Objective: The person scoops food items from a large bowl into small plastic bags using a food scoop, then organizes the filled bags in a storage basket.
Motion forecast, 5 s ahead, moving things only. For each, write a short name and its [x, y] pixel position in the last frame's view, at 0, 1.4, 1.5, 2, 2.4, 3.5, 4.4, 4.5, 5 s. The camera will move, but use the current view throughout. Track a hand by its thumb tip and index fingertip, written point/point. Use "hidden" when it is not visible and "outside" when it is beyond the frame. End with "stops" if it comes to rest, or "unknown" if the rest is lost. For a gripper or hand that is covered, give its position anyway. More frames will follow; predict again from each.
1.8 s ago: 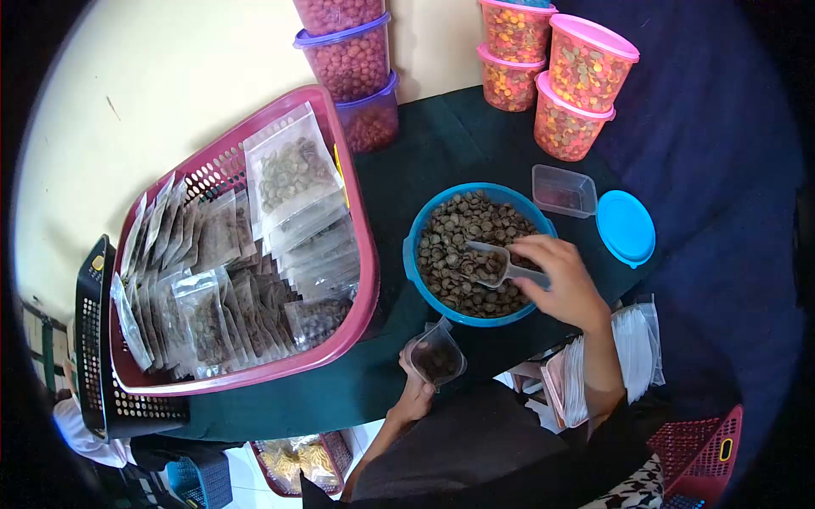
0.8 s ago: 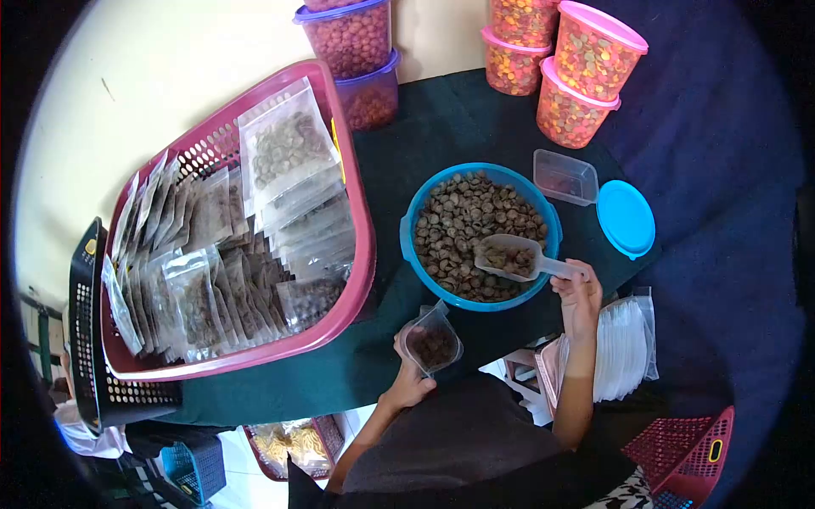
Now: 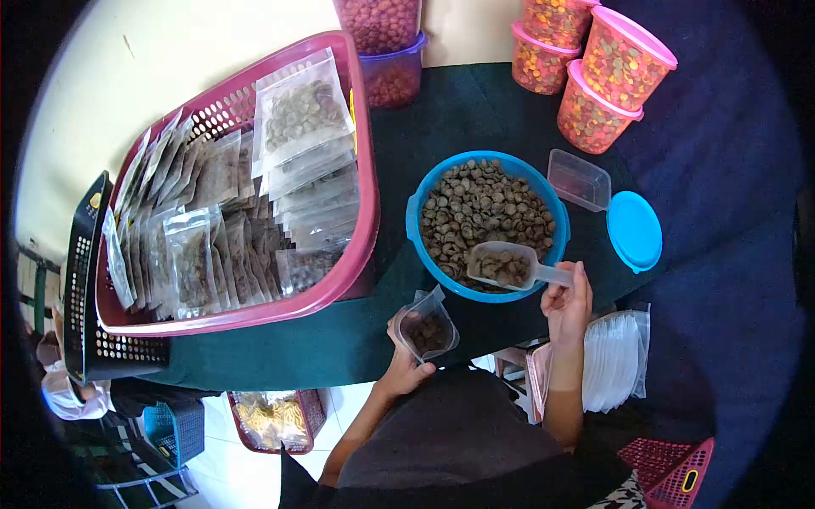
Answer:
clear plastic food scoop: [514, 267] [449, 333] [464, 338] [507, 249] stops
clear zip bag of brown snacks: [427, 328] [431, 329] [429, 329] [400, 325] [389, 341] [327, 433] [311, 436] [313, 433] [326, 426]
left hand: [433, 368]/[409, 317] [448, 376]/[420, 318] [450, 378]/[417, 318] [432, 342]/[380, 323] [389, 354]/[367, 331] [335, 458]/[324, 431] [302, 444]/[303, 417] [296, 436]/[300, 412] [275, 399]/[281, 401]
right hand: [586, 263]/[561, 264] [433, 349]/[446, 343] [474, 346]/[482, 337] [535, 288]/[544, 262] [553, 354]/[549, 336] [345, 427]/[344, 424] [303, 401]/[299, 391] [303, 395]/[301, 388] [324, 379]/[320, 378]

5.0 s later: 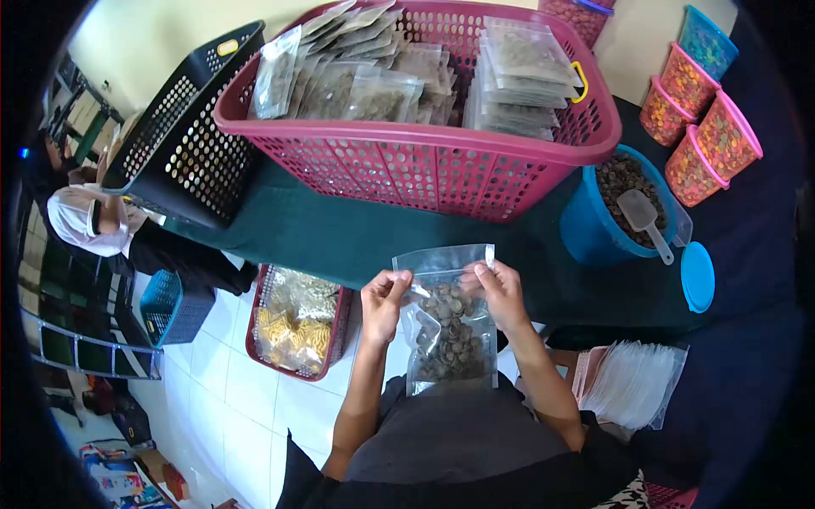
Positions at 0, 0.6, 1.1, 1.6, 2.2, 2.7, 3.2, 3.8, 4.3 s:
clear zip bag of brown snacks: [448, 321] [457, 322] [441, 323] [412, 319] [429, 333] [430, 343] stops
left hand: [405, 274]/[411, 278] [425, 273]/[429, 280] [373, 309]/[431, 300] [314, 316]/[378, 280] [335, 320]/[383, 297] [337, 323]/[384, 300] [345, 320]/[392, 299] [341, 324]/[390, 303] unknown
right hand: [477, 266]/[464, 268] [478, 269]/[472, 269] [467, 276]/[461, 278] [476, 340]/[471, 336] [486, 345]/[484, 337] [488, 349]/[485, 341] [498, 330]/[493, 322] [493, 324]/[489, 316] [494, 306]/[492, 306]

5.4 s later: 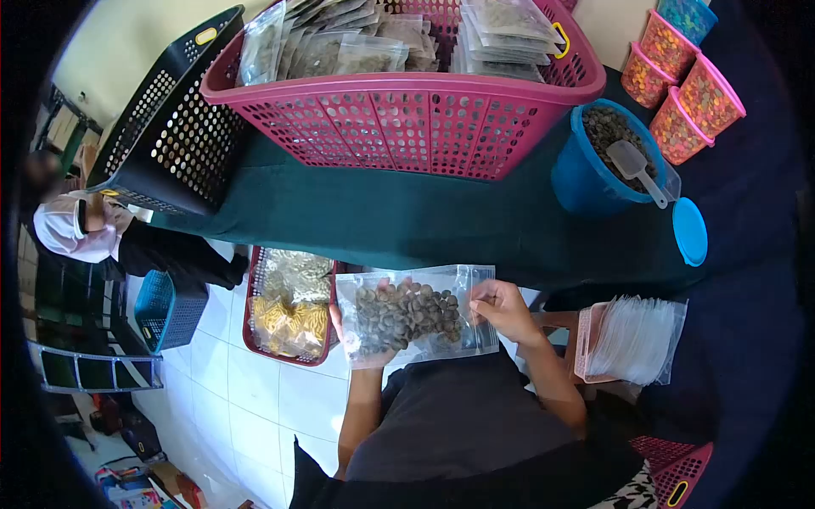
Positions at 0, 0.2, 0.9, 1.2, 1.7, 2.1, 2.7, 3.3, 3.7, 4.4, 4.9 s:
clear zip bag of brown snacks: [415, 316] [412, 318] [441, 320] [547, 299] [576, 136] outside [521, 14] [523, 5] [518, 10] [504, 10] [510, 14]
left hand: [326, 305]/[383, 279] [322, 307]/[378, 282] [389, 343]/[392, 321] [501, 369]/[482, 321] [574, 160]/[534, 108] outside [506, 7]/outside outside outside outside/[489, 2] outside/[487, 20]
right hand: [472, 303]/[467, 299] [471, 307]/[466, 300] [514, 314]/[504, 300] [555, 323]/[551, 287] [610, 145]/[577, 116] [567, 67]/[573, 49] [544, 71]/[554, 63] [561, 28]/[555, 1] [551, 37]/[533, 2] [540, 22]/outside [538, 21]/outside

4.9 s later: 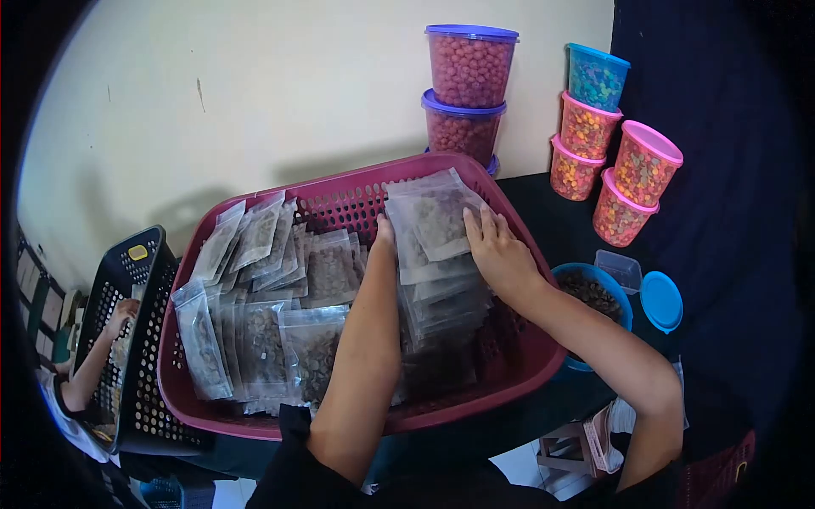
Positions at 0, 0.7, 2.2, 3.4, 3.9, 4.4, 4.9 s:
clear zip bag of brown snacks: [439, 369] [439, 369] [439, 369] hidden hidden [403, 380] [265, 335]
left hand: [387, 196]/[415, 212] [382, 183]/[400, 208] [272, 390]/[273, 319] [290, 405]/[297, 351] [262, 418]/[267, 358] [257, 458]/[246, 391] [281, 438]/[228, 358]
right hand: [480, 241]/[467, 210] [477, 263]/[451, 220] [338, 351]/[349, 356] [338, 339]/[356, 359] [407, 370]/[394, 350] [387, 373]/[387, 368] [254, 417]/[233, 403]

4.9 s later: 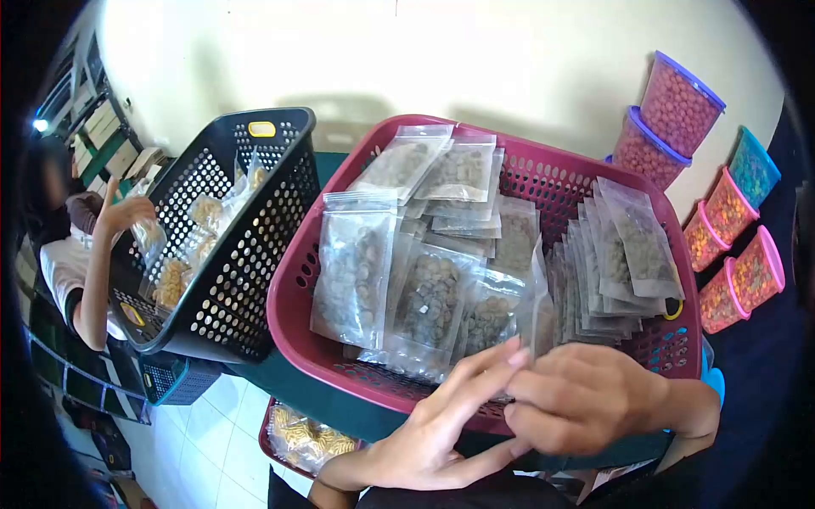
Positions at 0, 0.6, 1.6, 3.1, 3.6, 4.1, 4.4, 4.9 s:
clear zip bag of brown snacks: [541, 318] [504, 297] [491, 325] [484, 330] stops
left hand: [517, 445]/[524, 347] [468, 395]/[398, 333] [381, 403]/[327, 340] [441, 420]/[423, 382] [439, 408]/[429, 372] [441, 401]/[427, 369] [440, 407]/[428, 373] [432, 424]/[422, 395]
right hand: [521, 425]/[515, 412] [549, 310]/[533, 254] [504, 319]/[508, 306] [538, 325]/[528, 344] [516, 312]/[485, 330] [523, 302]/[495, 321] [529, 293]/[502, 311] [544, 296]/[529, 312]

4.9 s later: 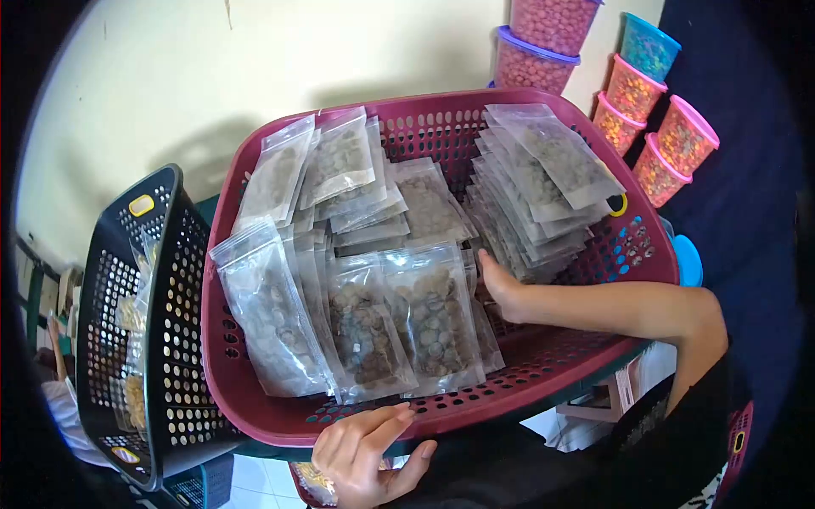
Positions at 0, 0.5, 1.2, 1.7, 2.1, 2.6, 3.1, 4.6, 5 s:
empty clear zip bag: hidden hidden hidden hidden hidden [655, 374] [664, 376] [634, 380] [650, 383]
left hand: [429, 439]/[400, 421] [442, 464]/[422, 436] [652, 445]/[643, 431] [647, 398]/[644, 397] [636, 376]/[631, 378] [645, 372]/[639, 375] [648, 365]/[642, 366] [618, 353]/[654, 322] [637, 372]/[649, 316]
right hand: [478, 247]/[471, 267] [722, 396]/[677, 336] unknown

